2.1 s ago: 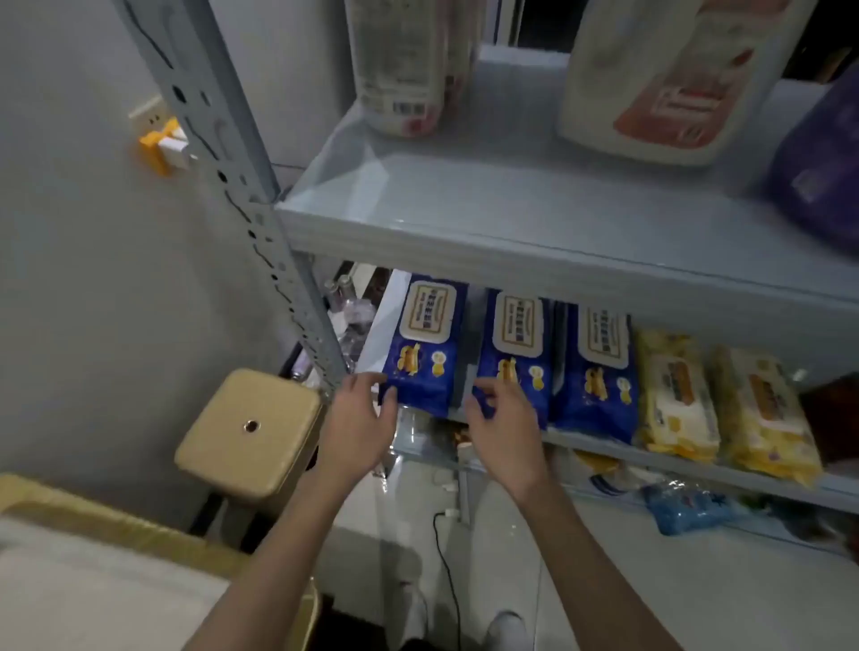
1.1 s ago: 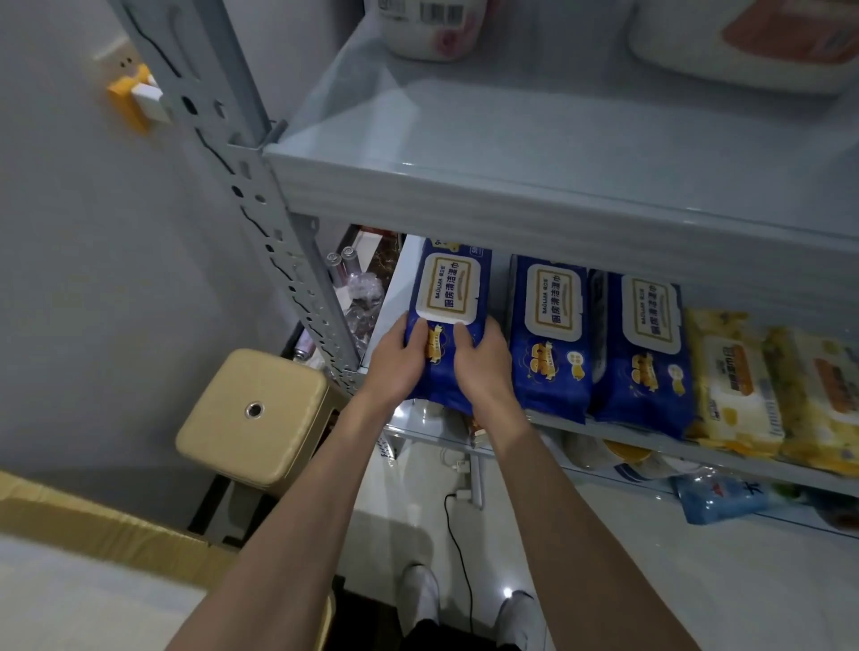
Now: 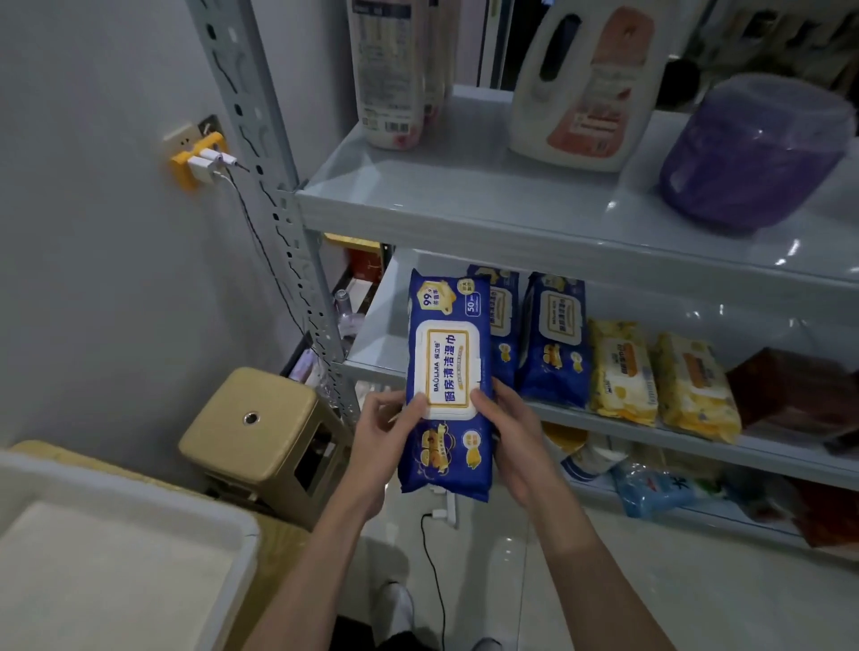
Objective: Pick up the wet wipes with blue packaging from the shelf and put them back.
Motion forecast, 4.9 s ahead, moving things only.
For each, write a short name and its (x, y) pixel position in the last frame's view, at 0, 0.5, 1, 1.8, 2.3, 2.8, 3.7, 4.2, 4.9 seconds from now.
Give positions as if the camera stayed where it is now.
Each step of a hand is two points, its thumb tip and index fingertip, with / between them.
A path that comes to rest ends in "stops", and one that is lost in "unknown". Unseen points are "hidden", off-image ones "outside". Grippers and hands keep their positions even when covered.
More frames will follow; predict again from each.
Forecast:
blue wet wipes pack: (448, 384) (517, 419) (539, 421) (530, 435) (530, 425) (534, 422) (548, 438) (539, 431) (539, 439)
left hand: (423, 400)/(411, 400) (496, 444)/(470, 408) (532, 465)/(490, 415) (505, 440)/(487, 410) (502, 437)/(488, 399) (500, 396)/(495, 393) (501, 420)/(491, 387) (520, 443)/(501, 407) (517, 475)/(491, 406)
right hand: (468, 397)/(474, 379) (538, 442)/(537, 415) (560, 452)/(560, 421) (554, 471)/(569, 421) (570, 435)/(568, 402) (581, 409)/(560, 390) (544, 439)/(553, 419) (562, 446)/(559, 416) (554, 467)/(559, 416)

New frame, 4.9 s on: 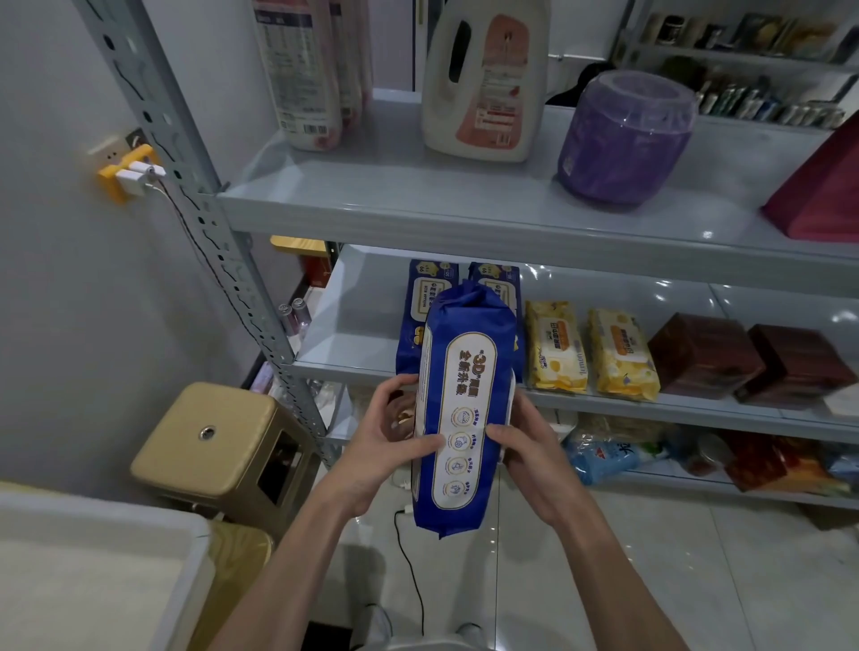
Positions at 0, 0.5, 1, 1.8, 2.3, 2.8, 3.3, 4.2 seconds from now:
blue wet wipes pack: (463, 405) (442, 407) (460, 395) (457, 402) (449, 401) (459, 402) (463, 397) (454, 383)
left hand: (444, 440)/(421, 382) (429, 428)/(415, 394) (428, 399)/(425, 379) (419, 370)/(434, 371) (441, 402)/(425, 362) (432, 395)/(433, 386) (442, 432)/(422, 374) (437, 434)/(418, 379)
right hand: (480, 430)/(486, 386) (463, 431)/(485, 370) (491, 399)/(495, 378) (495, 374)/(492, 364) (480, 381)/(475, 390) (476, 419)/(500, 379) (481, 412)/(487, 377) (474, 431)/(486, 370)

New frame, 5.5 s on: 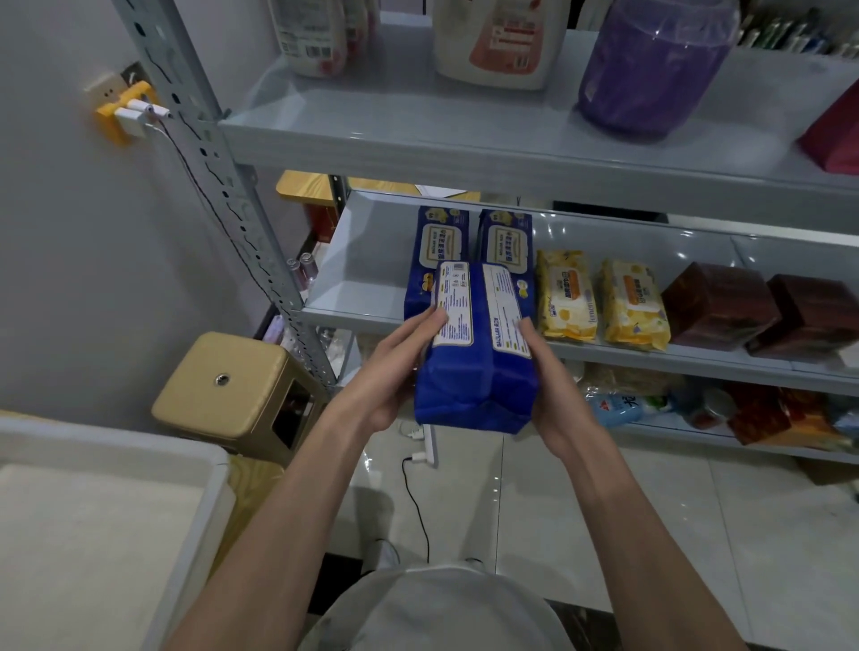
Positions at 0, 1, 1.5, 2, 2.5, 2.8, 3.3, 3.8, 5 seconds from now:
blue wet wipes pack: (476, 345) (450, 344) (477, 334) (479, 337) (468, 332) (457, 332) (473, 335) (471, 353) (484, 310)
left hand: (447, 318)/(446, 315) (447, 351)/(425, 299) (452, 329)/(446, 309) (459, 365)/(441, 296) (454, 363)/(435, 297) (448, 340)/(432, 302) (449, 310)/(437, 300) (444, 301)/(446, 320) (463, 329)/(447, 287)
right hand: (517, 326)/(500, 331) (482, 334)/(471, 344) (487, 345)/(496, 334) (486, 379)/(492, 330) (478, 369)/(491, 312) (477, 362)/(491, 306) (505, 321)/(499, 311) (512, 314)/(487, 320) (536, 294)/(495, 302)

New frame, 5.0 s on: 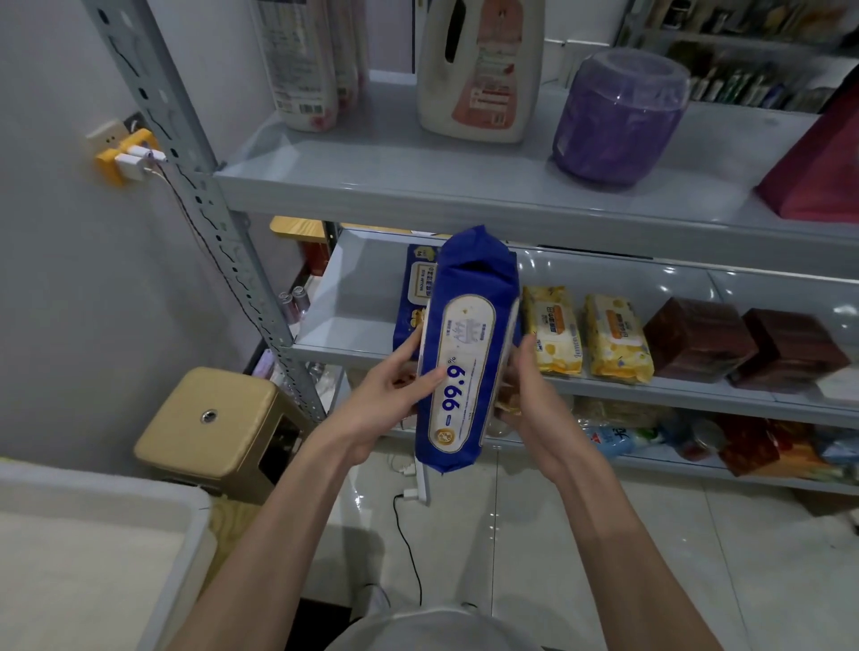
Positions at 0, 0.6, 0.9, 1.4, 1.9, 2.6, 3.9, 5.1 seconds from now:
blue wet wipes pack: (467, 349) (468, 330) (469, 336) (467, 363) (438, 344) (449, 332) (446, 363) (469, 359)
left hand: (447, 369)/(432, 326) (423, 327)/(435, 330) (420, 330)/(424, 320) (426, 345)/(423, 302) (412, 339)/(407, 312) (404, 331)/(416, 312) (420, 343)/(403, 322) (422, 346)/(420, 326)
right hand: (516, 335)/(479, 341) (511, 340)/(478, 340) (504, 355)/(494, 334) (497, 368)/(499, 318) (481, 367)/(488, 312) (464, 385)/(489, 308) (486, 382)/(491, 335) (507, 357)/(497, 334)

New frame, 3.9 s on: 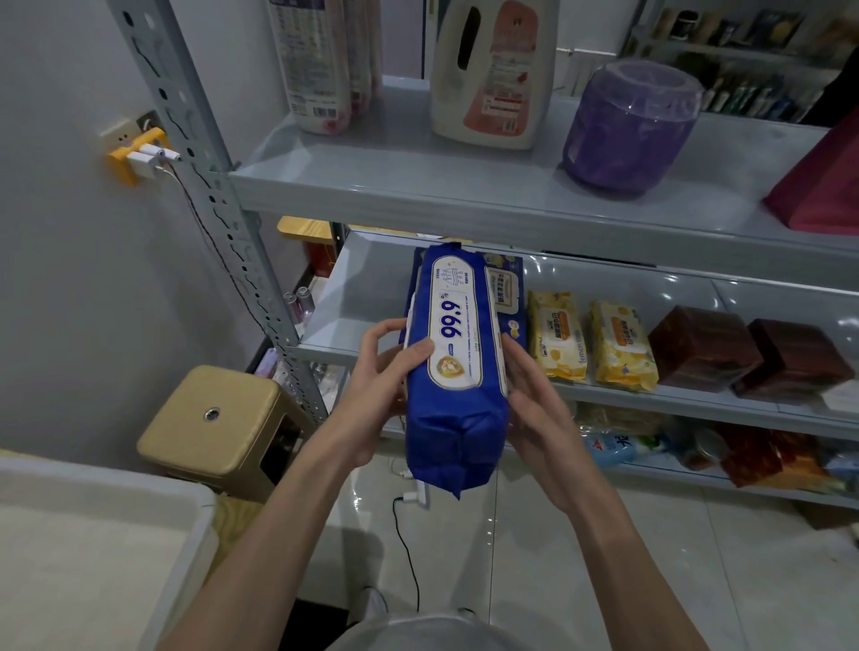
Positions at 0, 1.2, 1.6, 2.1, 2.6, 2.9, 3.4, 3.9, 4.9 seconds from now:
blue wet wipes pack: (455, 365) (478, 362) (455, 362) (453, 346) (452, 348) (449, 356) (451, 371) (447, 378) (353, 352)
left hand: (430, 345)/(412, 324) (433, 348)/(430, 329) (407, 348)/(419, 338) (402, 328)/(419, 336) (404, 327)/(426, 334) (398, 333)/(425, 337) (430, 348)/(413, 340) (441, 405)/(417, 339) (347, 374)/(333, 328)
right hand: (496, 385)/(500, 338) (517, 360)/(505, 338) (495, 386)/(493, 341) (490, 372)/(494, 330) (487, 363)/(491, 327) (509, 350)/(481, 351) (503, 358)/(480, 343) (468, 381)/(485, 347) (366, 376)/(384, 333)

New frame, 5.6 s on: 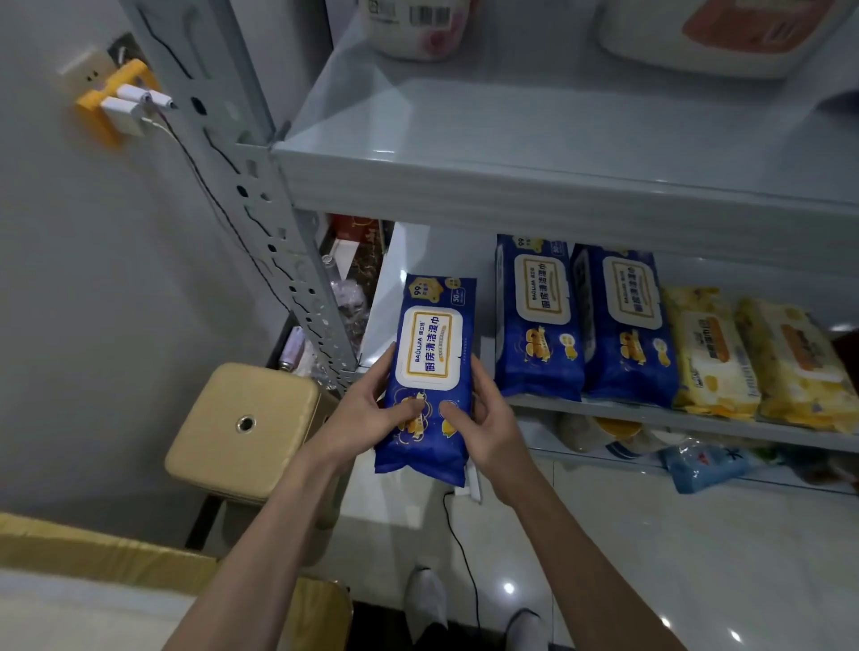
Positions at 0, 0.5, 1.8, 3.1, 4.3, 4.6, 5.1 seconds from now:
blue wet wipes pack: (429, 375) (433, 325) (442, 305) stops
blue wet wipes pack: (538, 315) (538, 315) (538, 315) (538, 315) (556, 346) (581, 393) (604, 452)
left hand: (425, 402)/(405, 344) (424, 347)/(416, 299) (418, 341)/(409, 318) (548, 360)/(528, 334) (533, 350)/(523, 331) (548, 412)/(540, 381) (570, 470)/(538, 440)
right hand: (442, 406)/(462, 359) (442, 348)/(462, 307) (497, 343)/(509, 310) (602, 372)/(613, 343) (565, 356)/(561, 345) (593, 390)/(597, 396) (615, 459)/(617, 441)

